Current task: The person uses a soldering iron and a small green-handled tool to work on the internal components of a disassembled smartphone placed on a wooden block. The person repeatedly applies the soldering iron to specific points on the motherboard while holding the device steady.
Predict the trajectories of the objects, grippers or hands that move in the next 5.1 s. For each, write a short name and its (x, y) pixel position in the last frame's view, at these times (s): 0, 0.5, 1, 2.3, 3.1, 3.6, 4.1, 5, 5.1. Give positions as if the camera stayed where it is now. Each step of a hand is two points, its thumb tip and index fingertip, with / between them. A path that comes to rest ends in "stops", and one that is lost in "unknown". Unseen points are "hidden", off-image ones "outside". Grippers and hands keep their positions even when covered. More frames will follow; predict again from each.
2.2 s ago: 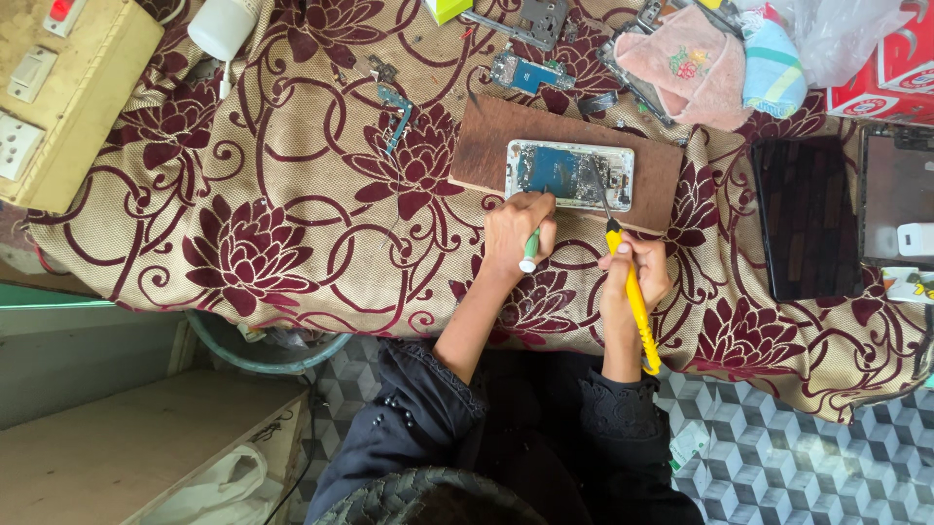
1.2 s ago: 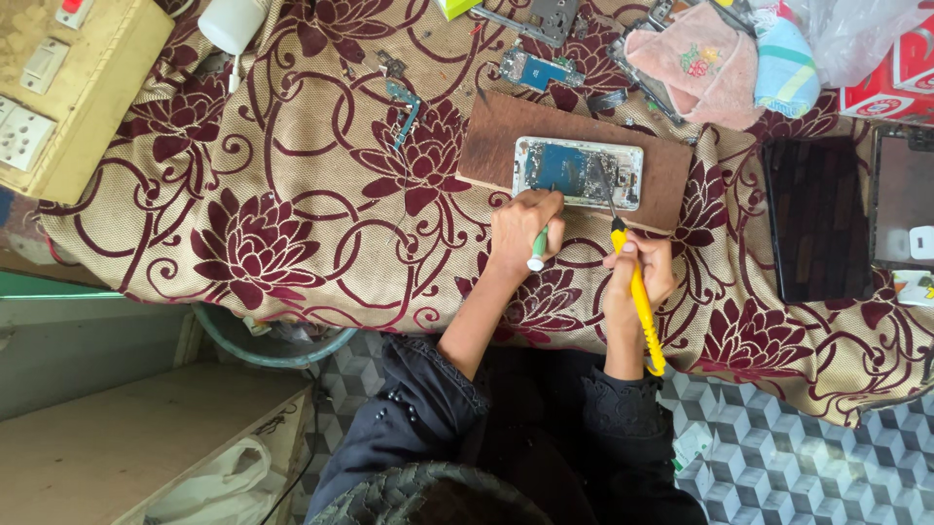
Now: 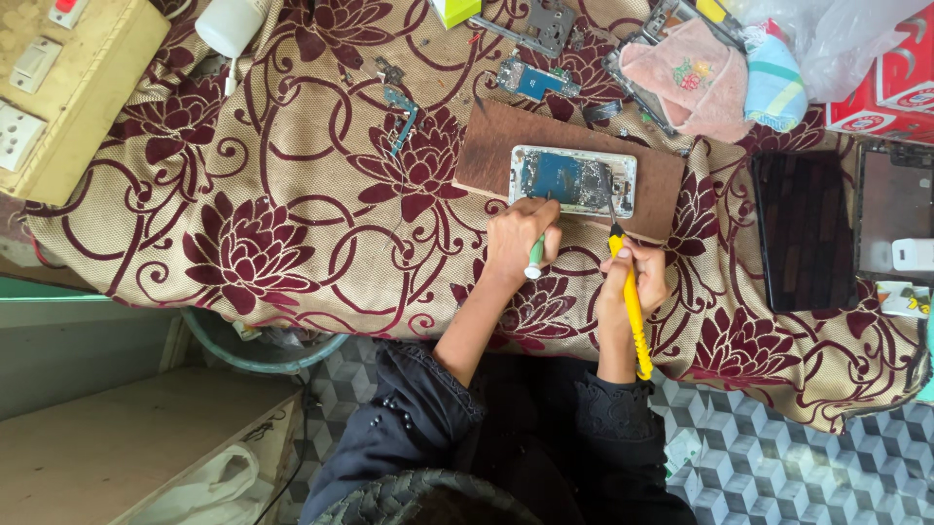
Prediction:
left hand: (547, 224)/(549, 213) (548, 224)/(549, 215) (550, 222)/(550, 216) (553, 223)/(549, 219) (563, 211)/(555, 219) (570, 217)/(555, 236) stops

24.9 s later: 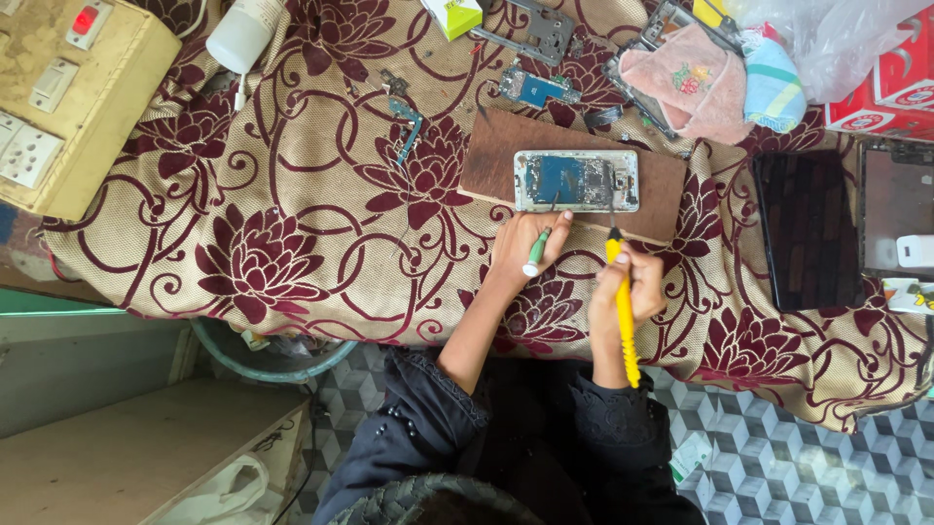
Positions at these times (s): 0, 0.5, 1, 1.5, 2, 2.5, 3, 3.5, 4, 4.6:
yellow soldering iron: (623, 289) (652, 294) (644, 288) (645, 290) (644, 287) (644, 290) (649, 289) (652, 292) (654, 294) (661, 300)
right hand: (624, 254)/(622, 249) (652, 258)/(645, 256) (642, 252)/(637, 252) (642, 253)/(637, 254) (642, 253)/(638, 252) (643, 255)/(638, 255) (645, 253)/(640, 254) (650, 255)/(644, 258) (651, 258)/(644, 259) (659, 266)/(652, 269)

